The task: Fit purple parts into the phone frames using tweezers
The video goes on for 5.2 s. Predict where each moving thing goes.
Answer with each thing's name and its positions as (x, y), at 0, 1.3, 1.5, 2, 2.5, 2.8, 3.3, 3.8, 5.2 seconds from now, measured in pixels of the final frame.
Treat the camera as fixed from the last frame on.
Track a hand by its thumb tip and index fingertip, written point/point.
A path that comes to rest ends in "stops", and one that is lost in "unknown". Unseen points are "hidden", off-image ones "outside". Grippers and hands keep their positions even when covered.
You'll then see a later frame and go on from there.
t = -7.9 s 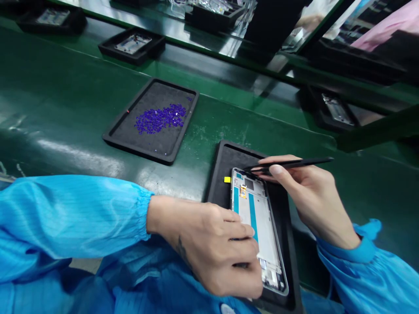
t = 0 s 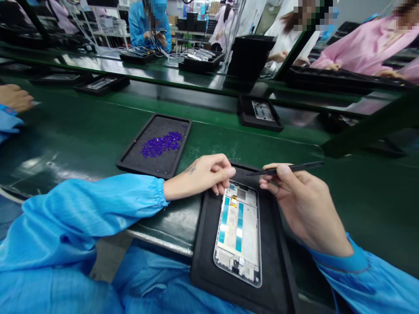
black tweezers: (287, 168) (271, 172) (270, 173) (269, 174) (271, 172) (269, 174) (270, 174) (275, 169) (308, 169)
phone frame with blue strips: (238, 232) (254, 225) (253, 224) (253, 222) (251, 221) (248, 220) (247, 220) (246, 218) (300, 271)
black foam tray: (241, 235) (241, 235) (241, 235) (241, 235) (241, 235) (241, 235) (241, 235) (241, 235) (263, 247)
small purple part: (247, 174) (236, 181) (236, 182) (235, 182) (235, 181) (235, 181) (235, 181) (235, 181) hidden
left hand: (243, 174)/(234, 181) (247, 302)/(251, 239) (249, 305)/(251, 240) (244, 307)/(252, 241) (243, 307)/(251, 239) (248, 299)/(252, 240) (248, 302)/(252, 240) (257, 271)/(252, 236) (213, 277)/(205, 261)
right hand: (276, 162)/(267, 167) (254, 171)/(251, 175) (254, 172)/(250, 176) (253, 173)/(248, 178) (254, 172)/(248, 174) (252, 174)/(246, 179) (253, 173)/(247, 176) (258, 169)/(252, 169) (301, 164)/(278, 160)

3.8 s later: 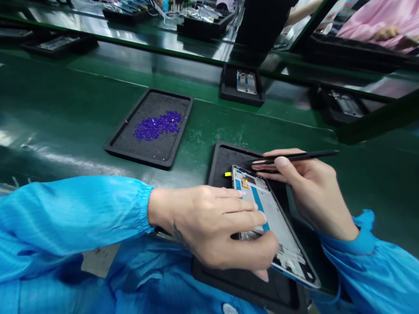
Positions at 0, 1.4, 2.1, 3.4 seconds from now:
black tweezers: (295, 157) (340, 158) (348, 291) (331, 213)
phone frame with blue strips: (271, 225) (219, 195) (265, 106) (249, 84)
black foam tray: (247, 222) (228, 206) (272, 111) (249, 87)
phone frame with blue strips: (246, 82) (246, 82) (246, 82) (239, 71)
black foam tray: (242, 85) (242, 85) (242, 85) (235, 76)
left hand: (272, 277)/(265, 235) (214, 265)/(207, 252) (272, 128)/(274, 121) (229, 90)/(229, 82)
right hand: (274, 156)/(264, 157) (337, 152)/(300, 146) (327, 266)/(310, 251) (309, 203)/(304, 192)

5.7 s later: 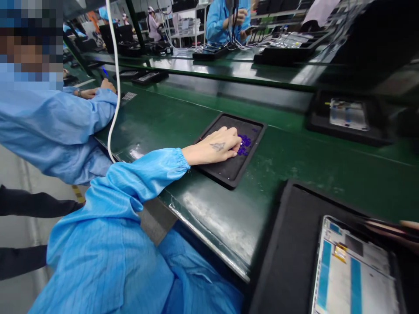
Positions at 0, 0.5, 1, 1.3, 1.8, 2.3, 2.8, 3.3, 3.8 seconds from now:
small purple part: hidden hidden hidden hidden (385, 252) (372, 248) (382, 247) (389, 247) (371, 232)
left hand: (234, 152)/(233, 152) (233, 148)/(230, 150) (234, 152)/(234, 157) (316, 209)/(317, 213) (401, 255)/(381, 256) (402, 248)/(370, 250) (379, 232)/(375, 246) (398, 251)/(363, 257) outside

